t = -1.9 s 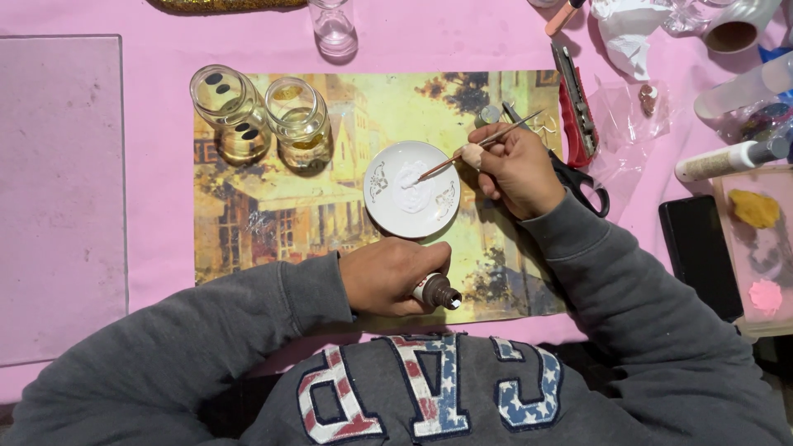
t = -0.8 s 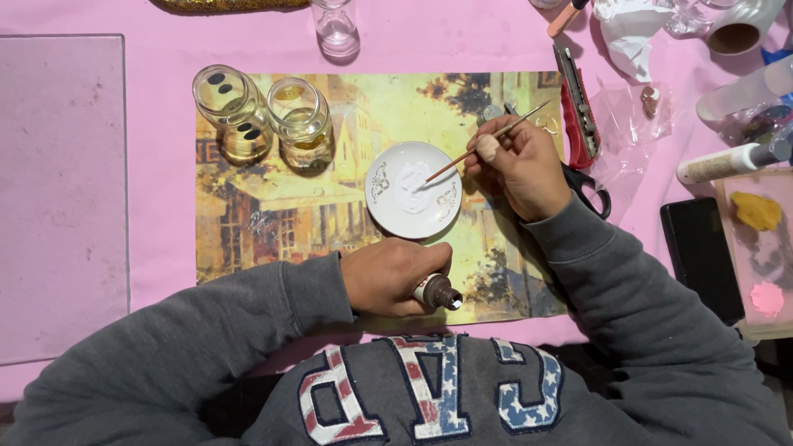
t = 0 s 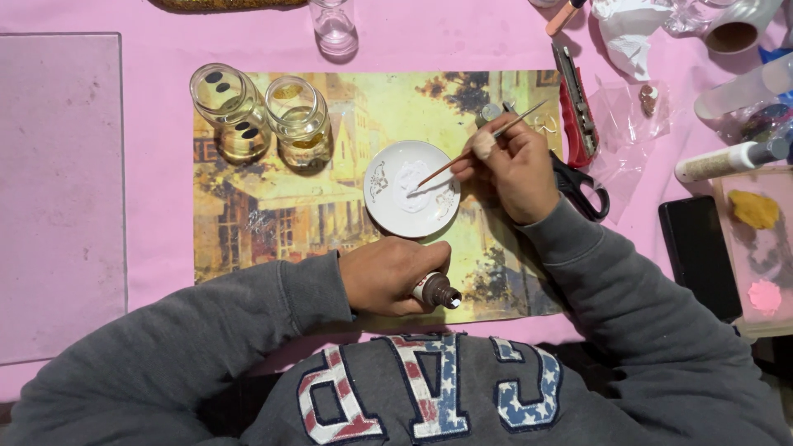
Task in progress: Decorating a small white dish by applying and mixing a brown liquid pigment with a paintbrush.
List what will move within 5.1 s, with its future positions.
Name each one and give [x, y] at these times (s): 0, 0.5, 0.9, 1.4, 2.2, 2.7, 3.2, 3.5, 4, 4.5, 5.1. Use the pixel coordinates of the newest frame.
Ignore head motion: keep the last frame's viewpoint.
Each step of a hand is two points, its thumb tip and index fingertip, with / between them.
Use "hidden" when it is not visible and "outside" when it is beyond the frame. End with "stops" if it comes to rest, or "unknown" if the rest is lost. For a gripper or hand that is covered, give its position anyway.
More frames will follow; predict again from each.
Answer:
thin wooden paintbrush: [478, 146] [481, 148] [488, 147] [479, 150] [493, 139] [488, 140] [494, 137] [494, 160] [489, 171] [548, 168] [498, 162]
small brown paint bottle: [434, 289] [420, 258] [430, 292] [432, 290] [433, 289] [432, 289] [432, 290] [432, 291] [431, 288] [410, 247] [411, 250]
left hand: [433, 304]/[447, 265] [441, 278]/[433, 247] [440, 295]/[440, 272] [438, 299]/[437, 276] [437, 301]/[438, 275] [435, 301]/[439, 277] [436, 301]/[445, 271] [435, 301]/[449, 267] [435, 299]/[441, 270] [433, 244]/[419, 234] [433, 245]/[421, 237]
right hand: [478, 132]/[478, 138] [479, 130]/[478, 137] [479, 133]/[483, 139] [474, 134]/[474, 142] [494, 122]/[489, 130] [487, 131]/[485, 127] [490, 131]/[488, 137] [483, 159]/[482, 162] [468, 177]/[464, 171] [526, 171]/[524, 167] [469, 164]/[475, 164]

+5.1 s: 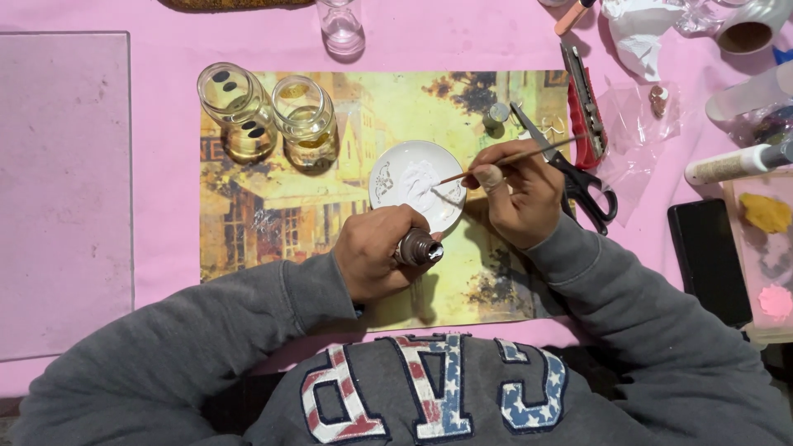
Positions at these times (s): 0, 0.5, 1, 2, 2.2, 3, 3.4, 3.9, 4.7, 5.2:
thin wooden paintbrush: [506, 161] [616, 221] [594, 260] [569, 263] [567, 277] [492, 151] [493, 148] [497, 143] [482, 150] [495, 142]
small brown paint bottle: [416, 248] [415, 239] [419, 240] [420, 236] [422, 228] [438, 298] stops
left hand: [438, 244]/[426, 235] [442, 239]/[419, 224] [424, 237]/[418, 227] [439, 224]/[418, 216] [427, 223]/[416, 208] [446, 295]/[456, 276] [439, 294]/[457, 272] stops
right hand: [476, 163]/[482, 163] [609, 220]/[609, 220] [574, 272]/[577, 250] [528, 254]/[525, 257] [530, 251]/[509, 276] [479, 142]/[484, 150] [480, 140]/[482, 146] [481, 137]/[485, 142] [471, 143]/[477, 147] [479, 139]/[482, 143]

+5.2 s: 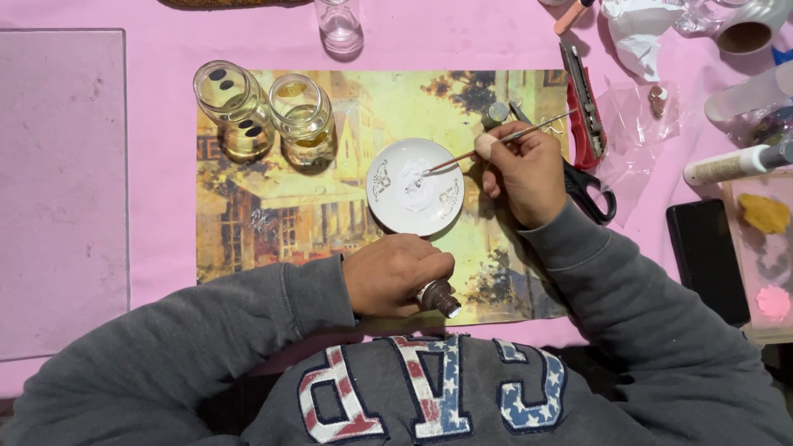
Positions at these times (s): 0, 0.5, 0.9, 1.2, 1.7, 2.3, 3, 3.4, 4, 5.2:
thin wooden paintbrush: [496, 144] [492, 146] [491, 150] [488, 149] [490, 150] [487, 151] [481, 153] [488, 146] [494, 145] [489, 151]
small brown paint bottle: [436, 296] [437, 295] [437, 296] [436, 295] [436, 295] [425, 257] [432, 280] stops
left hand: [438, 299]/[454, 273] [439, 298]/[455, 271] [442, 303]/[455, 271] [439, 299]/[456, 269] [440, 301]/[455, 270] [447, 271]/[440, 253] [435, 292]/[441, 270] stops
right hand: [479, 140]/[483, 145] [475, 143]/[479, 148] [472, 149]/[477, 152] [467, 148]/[472, 151] [475, 147]/[480, 151] [471, 148]/[475, 152] [467, 150]/[472, 154] [472, 141]/[476, 146] [478, 143]/[482, 147] [473, 150]/[479, 154]

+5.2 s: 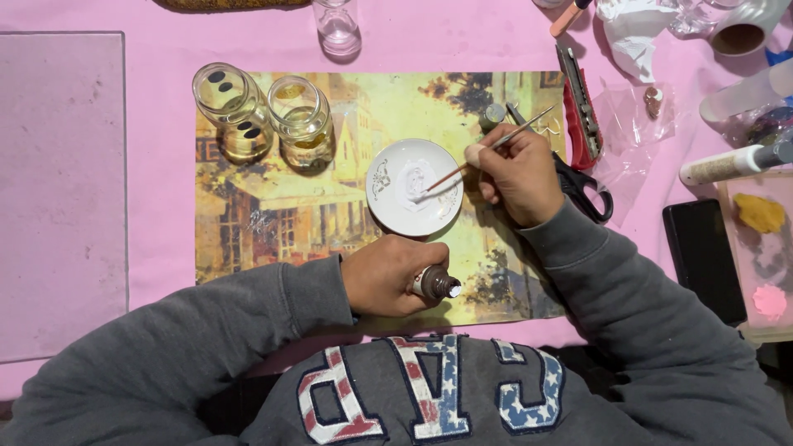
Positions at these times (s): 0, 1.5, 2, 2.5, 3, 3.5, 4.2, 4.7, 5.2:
thin wooden paintbrush: [486, 151] [489, 149] [491, 142] [480, 154] [488, 145] [482, 156] [495, 137] [494, 148] [489, 154]
right hand: [470, 150]/[476, 154] [471, 149]/[476, 153] [476, 142]/[480, 144] [463, 153]/[468, 156] [472, 143]/[476, 146] [461, 160]/[467, 161] [480, 133]/[486, 136] [475, 151]/[482, 153] [474, 152]/[480, 153]

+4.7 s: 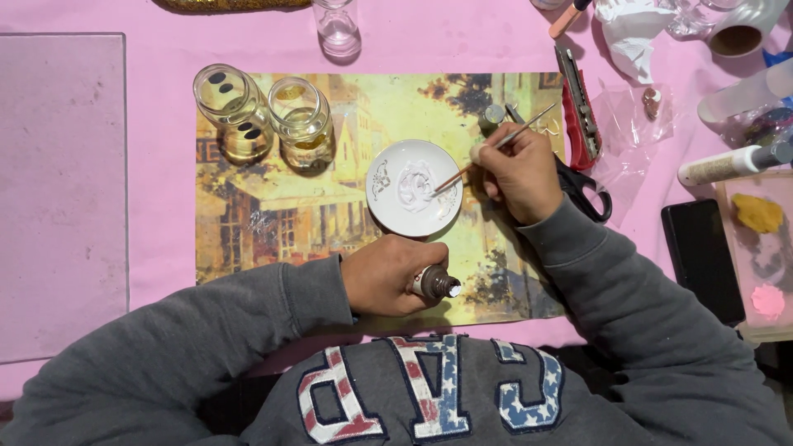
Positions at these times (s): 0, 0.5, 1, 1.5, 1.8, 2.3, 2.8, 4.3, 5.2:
thin wooden paintbrush: [493, 149] [489, 154] [493, 144] [486, 153] [485, 154] [479, 160] [484, 148] [489, 139] [497, 148]
right hand: [474, 151]/[482, 153] [473, 152]/[480, 154] [475, 143]/[484, 145] [465, 157]/[472, 157] [467, 156]/[474, 158] [461, 161]/[470, 160] [466, 147]/[474, 149] [473, 136]/[480, 140] [481, 149]/[488, 148]

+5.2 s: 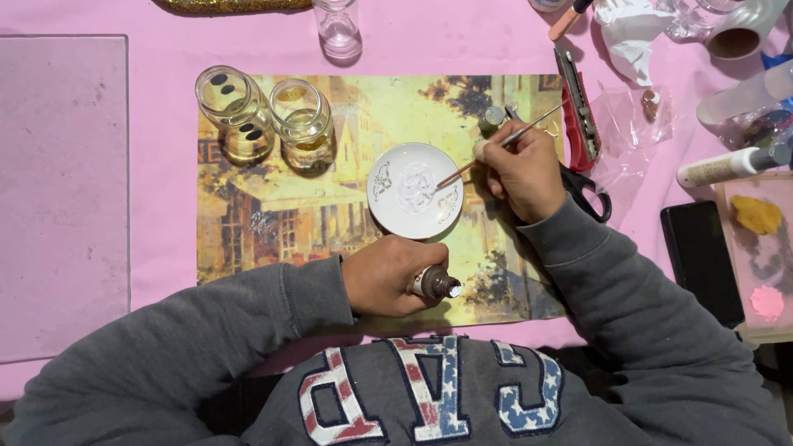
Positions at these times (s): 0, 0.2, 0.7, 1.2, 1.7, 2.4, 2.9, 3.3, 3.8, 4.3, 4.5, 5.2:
thin wooden paintbrush: [497, 147] [502, 138] [488, 149] [481, 161] [490, 146] [482, 153] [483, 154] [480, 149] [487, 149] [482, 155] [486, 146] [499, 141]
right hand: [481, 149]/[488, 148] [482, 138]/[491, 140] [467, 153]/[472, 154] [463, 163]/[470, 163] [471, 149]/[479, 151] [463, 156]/[472, 158] [462, 158]/[471, 158] [461, 150]/[469, 153] [470, 149]/[478, 152] [461, 157]/[471, 159] [469, 145]/[477, 147] [481, 138]/[490, 141]

